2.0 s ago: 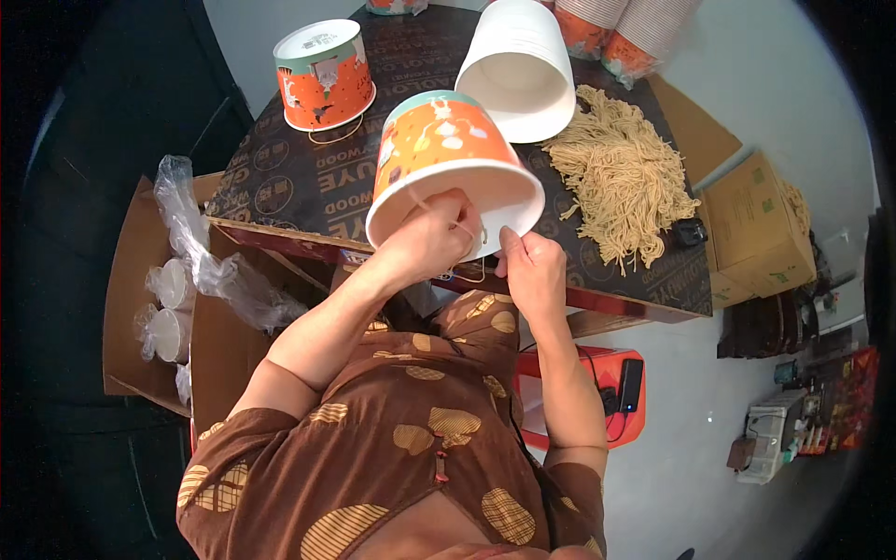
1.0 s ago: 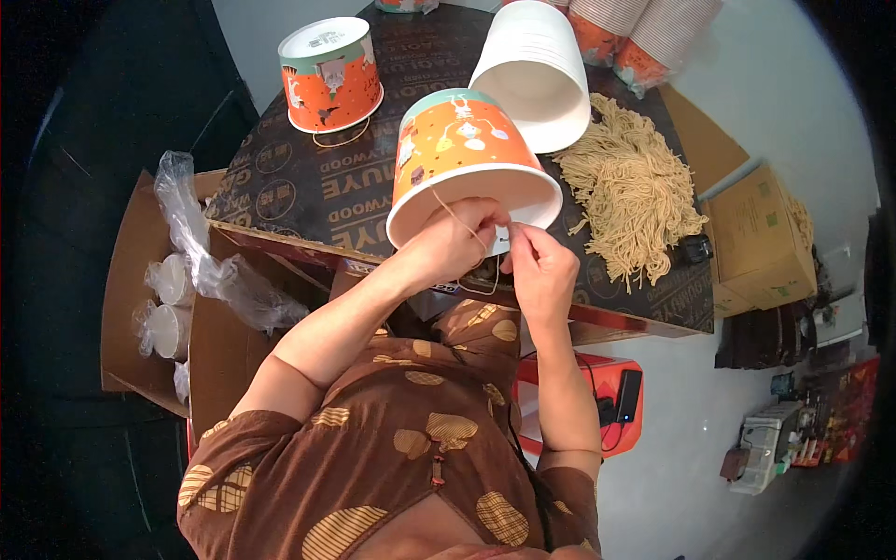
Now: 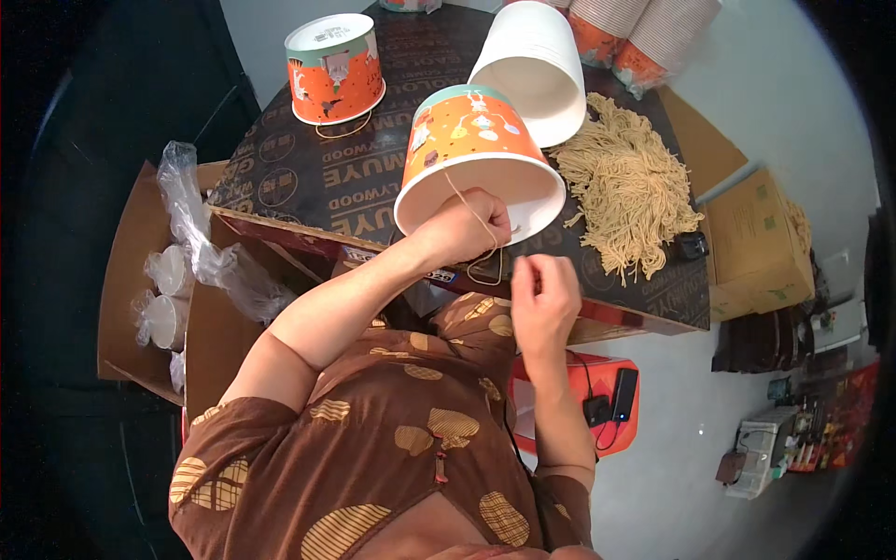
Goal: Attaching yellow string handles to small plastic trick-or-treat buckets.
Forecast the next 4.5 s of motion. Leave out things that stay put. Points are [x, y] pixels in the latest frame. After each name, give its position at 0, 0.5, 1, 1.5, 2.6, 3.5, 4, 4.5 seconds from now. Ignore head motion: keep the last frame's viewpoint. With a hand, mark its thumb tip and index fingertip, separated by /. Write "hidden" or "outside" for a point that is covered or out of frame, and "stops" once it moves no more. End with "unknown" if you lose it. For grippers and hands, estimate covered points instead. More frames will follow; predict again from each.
yellow string handle: [493, 241] [485, 233] [485, 238] [484, 243] [482, 260] [490, 263] [486, 251] [485, 247]
left hand: [503, 236]/[497, 241] [492, 237]/[486, 240] [493, 238]/[488, 238] [497, 239]/[493, 240] [504, 249]/[500, 247] [502, 254]/[500, 261] [506, 248]/[504, 258] [504, 240]/[500, 249]
right hand: [522, 261]/[533, 262] [495, 278]/[504, 275] [500, 280]/[507, 273] [512, 271]/[514, 262] [518, 265]/[523, 256] [523, 248]/[523, 254] [537, 249]/[536, 247] [511, 260]/[512, 245]

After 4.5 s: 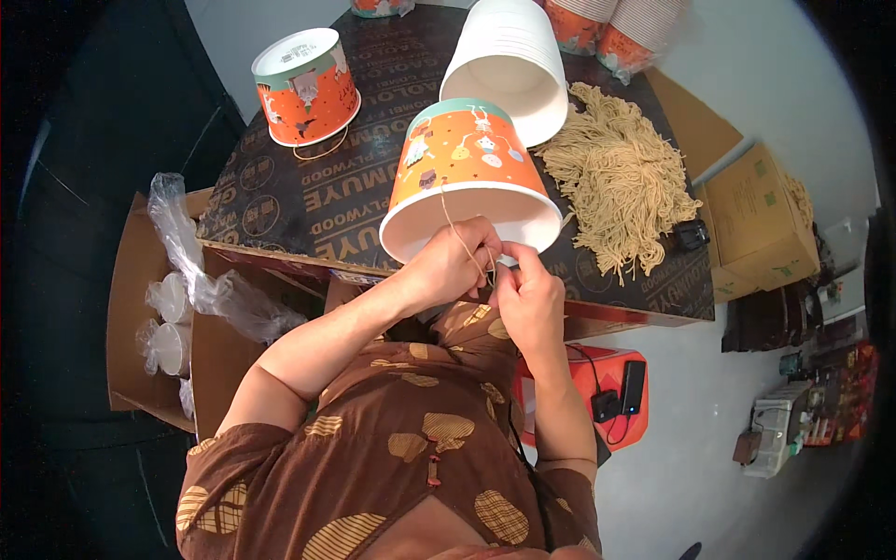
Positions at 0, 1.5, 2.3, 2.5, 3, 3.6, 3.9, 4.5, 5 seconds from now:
orange Halloween bucket: [469, 183] [468, 186] [468, 184] [468, 185] [465, 184] [462, 183] [462, 181] [466, 175] [449, 172]
yellow string handle: [473, 256] [471, 251] [468, 253] [468, 253] [463, 250] [459, 248] [454, 244] [456, 238] [444, 233]
left hand: [492, 248]/[489, 257] [491, 259]/[490, 250] [481, 265]/[491, 254] [483, 260]/[493, 252] [482, 260]/[492, 250] [481, 263]/[494, 251] [481, 262]/[493, 249] [473, 266]/[479, 252] [479, 252]/[475, 241]
right hand: [501, 267]/[501, 251] [493, 280]/[500, 273] [495, 281]/[499, 266] [493, 281]/[499, 268] [490, 276]/[497, 268] [494, 278]/[496, 273] [489, 276]/[495, 273] [493, 274]/[496, 274] [497, 256]/[501, 241]

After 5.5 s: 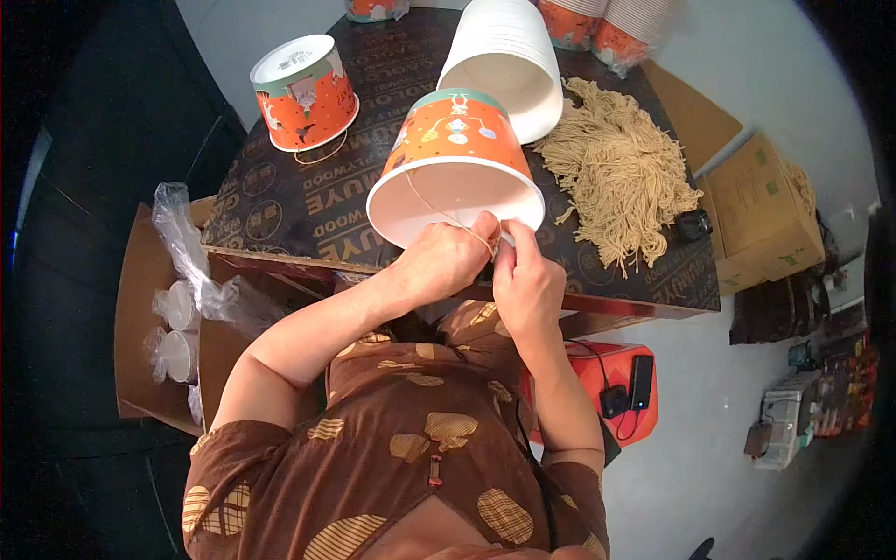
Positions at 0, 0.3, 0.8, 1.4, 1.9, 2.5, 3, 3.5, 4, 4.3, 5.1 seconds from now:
orange Halloween bucket: [455, 169] [458, 169] [469, 169] [471, 171] [467, 176] [470, 176] [489, 171] [489, 181] stops
yellow string handle: [455, 223] [456, 229] [463, 231] [469, 220] [480, 218] [483, 214] [488, 215] [487, 229] [486, 233] [488, 231] [464, 257]
left hand: [484, 247]/[483, 231] [483, 250]/[485, 231] [485, 250]/[482, 233] [484, 242]/[485, 237] [479, 238]/[477, 245] [479, 233]/[475, 240] [502, 242]/[499, 251] [502, 249]/[496, 257] [498, 245]/[487, 256] [497, 238]/[487, 260] [485, 260]/[489, 262]
right hand: [503, 243]/[504, 231] [504, 242]/[496, 230] [510, 242]/[506, 233] [505, 248]/[508, 250] [497, 280]/[504, 276] [507, 283]/[507, 274] [510, 282]/[510, 270] [505, 289]/[502, 278] [502, 293]/[501, 284] [495, 285]/[508, 267] [497, 335]/[492, 332]

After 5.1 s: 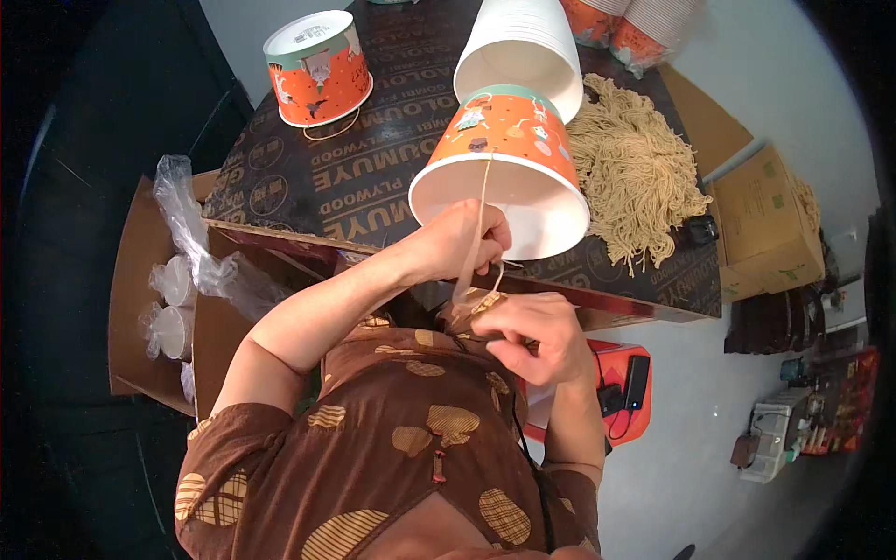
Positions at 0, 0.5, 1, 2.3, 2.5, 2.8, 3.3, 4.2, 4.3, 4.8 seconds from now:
orange Halloween bucket: [501, 171] [501, 170] [517, 164] stops
yellow string handle: [475, 244] [477, 238] [500, 235] [512, 231] stops
small black hand tool: [514, 270] [517, 268] [526, 256] hidden hidden hidden hidden hidden hidden hidden
left hand: [495, 248]/[498, 251] [497, 245]/[496, 250] [487, 240]/[491, 239] [490, 247]/[504, 241] [496, 241]/[504, 235] [508, 234]/[507, 238] [511, 229]/[506, 240] [514, 229]/[508, 231] stops
right hand: [504, 325]/[500, 322] [514, 275]/[526, 267] [524, 270]/[528, 263] [528, 240]/[529, 236] [528, 241]/[530, 231] [525, 241]/[527, 233] [524, 242]/[530, 234] [527, 250]/[536, 244] [531, 249]/[538, 245] [528, 261]/[533, 244]

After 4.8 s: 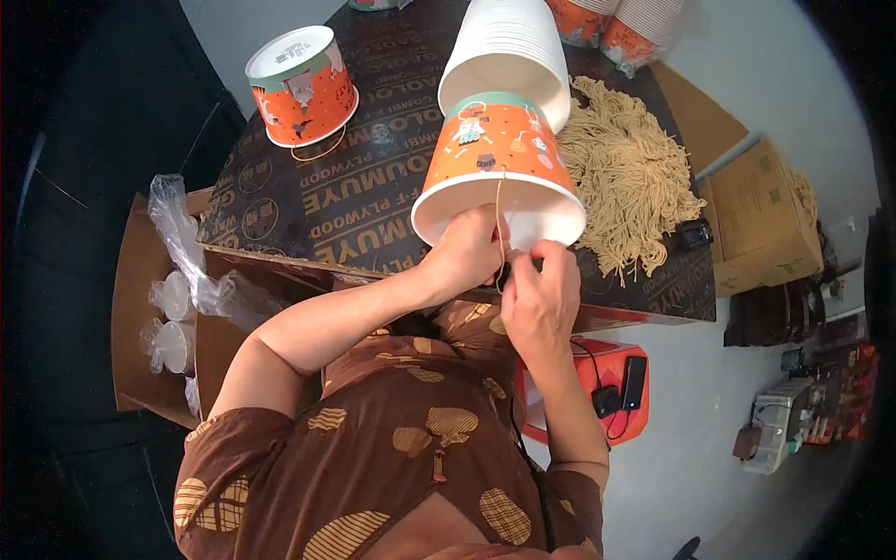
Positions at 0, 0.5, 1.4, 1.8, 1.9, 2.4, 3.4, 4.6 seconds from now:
yellow string handle: [501, 242] [495, 226] [500, 227] [498, 227] [500, 226] [490, 228] [483, 231] [483, 233]
right hand: [517, 276]/[521, 259] [528, 266]/[530, 242] [526, 261]/[530, 248] [523, 257]/[529, 250] [521, 254]/[526, 249] [510, 257]/[515, 231] [499, 266]/[505, 259] [495, 266]/[502, 259]

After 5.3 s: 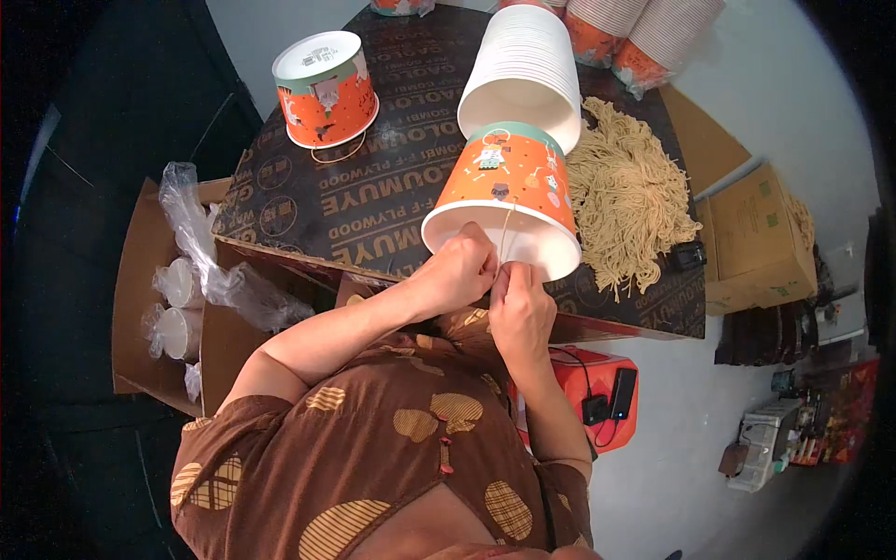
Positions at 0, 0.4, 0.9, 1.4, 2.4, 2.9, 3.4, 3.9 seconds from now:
orange Halloween bucket: [504, 199] [502, 199] [504, 200] [503, 200] [492, 199] [485, 195] [441, 233] [241, 151]
yellow string handle: [501, 244] [499, 244] [498, 243] [497, 244] [485, 245] [475, 246] hidden hidden
left hand: [489, 271]/[484, 271] [487, 270]/[483, 272] [485, 265]/[483, 267] [480, 269]/[479, 270] [484, 261]/[479, 261] [469, 257]/[468, 249] [386, 239]/[381, 166] [248, 190]/[168, 138]
right hand: [501, 272]/[508, 273] [499, 279]/[504, 277] [502, 278]/[504, 273] [504, 278]/[505, 273] [496, 303]/[504, 300] [496, 306]/[511, 310] [503, 271]/[515, 243] [550, 276]/[565, 235]

